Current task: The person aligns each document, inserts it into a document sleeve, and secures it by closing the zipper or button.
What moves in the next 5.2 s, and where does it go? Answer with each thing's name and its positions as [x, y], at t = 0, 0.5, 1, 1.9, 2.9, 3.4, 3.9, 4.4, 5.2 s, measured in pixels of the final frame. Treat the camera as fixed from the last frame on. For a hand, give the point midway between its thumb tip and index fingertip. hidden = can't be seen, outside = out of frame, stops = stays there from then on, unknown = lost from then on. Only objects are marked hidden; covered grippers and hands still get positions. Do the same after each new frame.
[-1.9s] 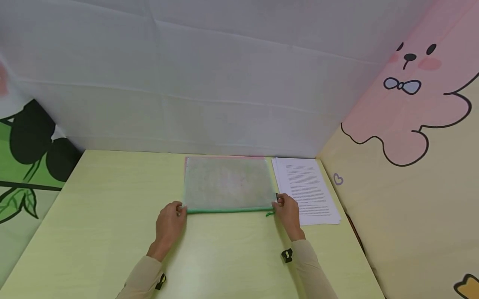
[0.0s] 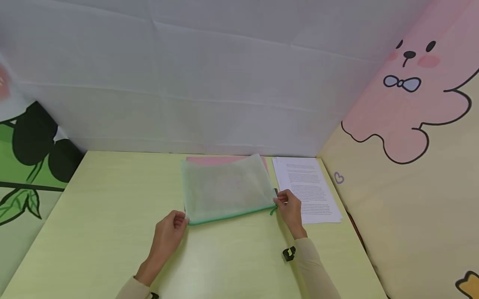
green mesh zipper document sleeve: [228, 190] [225, 193] [221, 198] [218, 203] [217, 211] [216, 213] stops
left hand: [182, 218] [183, 227] [188, 241] [199, 255] [213, 266] [214, 266] [210, 262] [214, 241] [218, 209]
right hand: [269, 197] [268, 195] [267, 192] [263, 186] [257, 181] [256, 182] stops

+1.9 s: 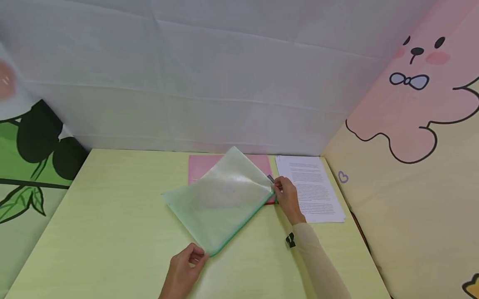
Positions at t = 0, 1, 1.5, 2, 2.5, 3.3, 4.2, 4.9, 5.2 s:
green mesh zipper document sleeve: [220, 202] [219, 209] [218, 212] stops
left hand: [201, 254] [214, 265] [216, 265] [212, 261] [216, 240] [221, 208] [230, 183] [246, 174] [247, 176]
right hand: [266, 185] [260, 180] [258, 181] [258, 179] [258, 179] [256, 178] [251, 177] stops

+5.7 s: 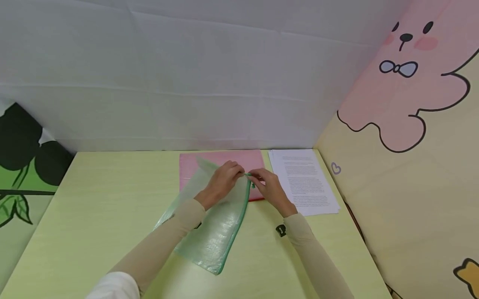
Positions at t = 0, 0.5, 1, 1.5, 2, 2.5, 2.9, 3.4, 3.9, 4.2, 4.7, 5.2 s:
green mesh zipper document sleeve: [208, 215] [208, 216] [210, 221] [218, 228] [219, 232] [218, 232] [218, 232] [219, 232] [220, 230] [223, 230] [224, 228] [225, 224]
right hand: [242, 177] [244, 177] [244, 174] [243, 172] [241, 173] [241, 176] [242, 177] [241, 180] [243, 185] [245, 188] [248, 194] [252, 200]

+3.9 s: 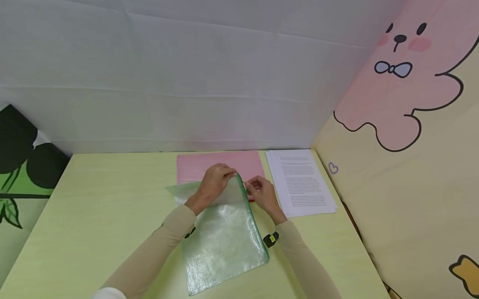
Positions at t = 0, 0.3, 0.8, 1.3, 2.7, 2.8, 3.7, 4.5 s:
green mesh zipper document sleeve: [217, 229] [219, 229] [221, 227] [222, 223] [221, 219] [220, 218] [213, 212] [215, 213]
left hand: [230, 174] [230, 173] [229, 173] [226, 170] [215, 164] [215, 164] [202, 155] [207, 161]
right hand: [240, 184] [242, 187] [245, 193] [249, 199] [261, 213] [262, 214] [269, 222] [272, 224]

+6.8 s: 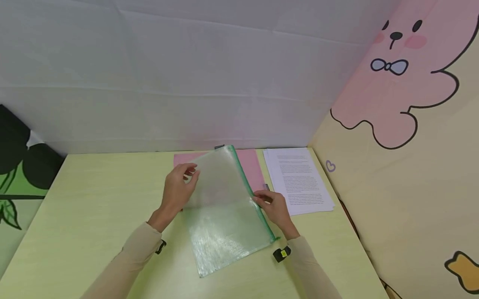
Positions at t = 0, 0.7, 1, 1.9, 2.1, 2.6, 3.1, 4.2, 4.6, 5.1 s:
left hand: [192, 170] [178, 198] [178, 204] [181, 203] [181, 201] [181, 202] [178, 202] [196, 191] [208, 189] [222, 188]
right hand: [246, 197] [250, 198] [250, 198] [250, 200] [250, 202] [249, 209] [250, 210] [259, 196] [268, 191] [280, 188]

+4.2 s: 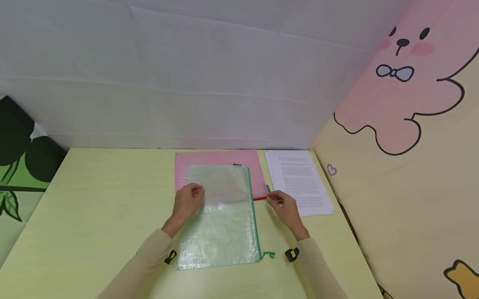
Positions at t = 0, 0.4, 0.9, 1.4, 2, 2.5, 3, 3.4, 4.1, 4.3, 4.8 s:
left hand: [197, 190] [209, 188] [223, 188] [235, 185] [250, 182] [259, 183] [268, 185] [271, 189] [272, 192] stops
right hand: [260, 197] [269, 193] [281, 190] [291, 187] [302, 186] [311, 188] [315, 189] stops

